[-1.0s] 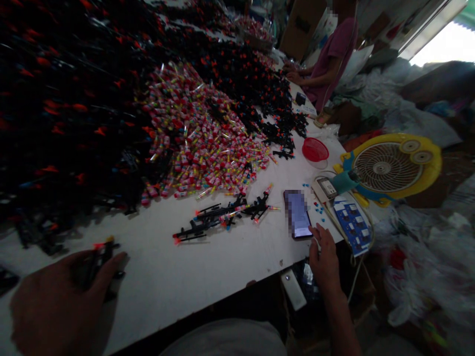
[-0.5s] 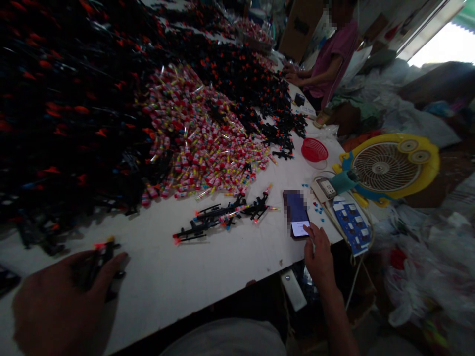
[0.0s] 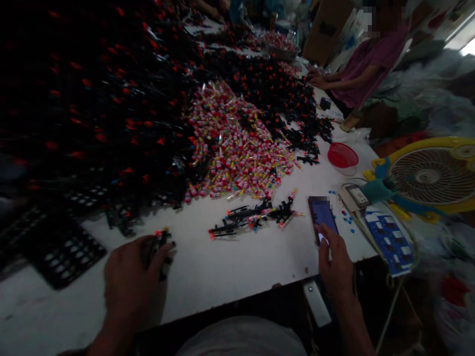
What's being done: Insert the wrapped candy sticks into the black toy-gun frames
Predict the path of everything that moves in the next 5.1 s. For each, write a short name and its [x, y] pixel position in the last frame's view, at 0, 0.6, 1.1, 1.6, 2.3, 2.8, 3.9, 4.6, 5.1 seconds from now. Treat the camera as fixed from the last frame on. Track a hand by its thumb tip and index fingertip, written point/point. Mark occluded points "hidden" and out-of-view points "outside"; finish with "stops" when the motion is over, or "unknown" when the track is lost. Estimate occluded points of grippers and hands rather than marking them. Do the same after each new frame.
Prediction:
black toy-gun frame with orange tip: hidden [173, 249] [206, 247] [186, 237] [199, 227] [205, 232] [207, 239] [238, 216] hidden
wrapped pink candy stick: hidden hidden hidden hidden [232, 227] [238, 236] [234, 245] hidden hidden
right hand: [321, 243]/[318, 227] [252, 231]/[243, 222] [214, 239]/[212, 238] [262, 201]/[259, 198] [236, 227]/[240, 221] [238, 240]/[233, 234] [225, 255]/[231, 245] [251, 230]/[249, 213] [271, 210]/[261, 198]

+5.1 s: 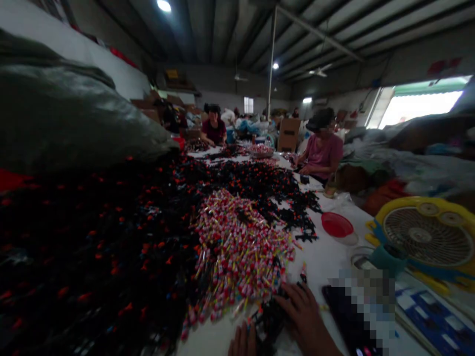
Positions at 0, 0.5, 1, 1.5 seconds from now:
bunch of candy-filled black toy guns: [270, 316] [278, 286] [284, 282] [284, 282]
left hand: [259, 343]/[254, 306] [268, 323]/[259, 294] [282, 325]/[262, 289] [283, 328]/[263, 291]
right hand: [289, 301]/[275, 287] [303, 309]/[291, 283] [387, 347]/[374, 318] outside/[367, 324]

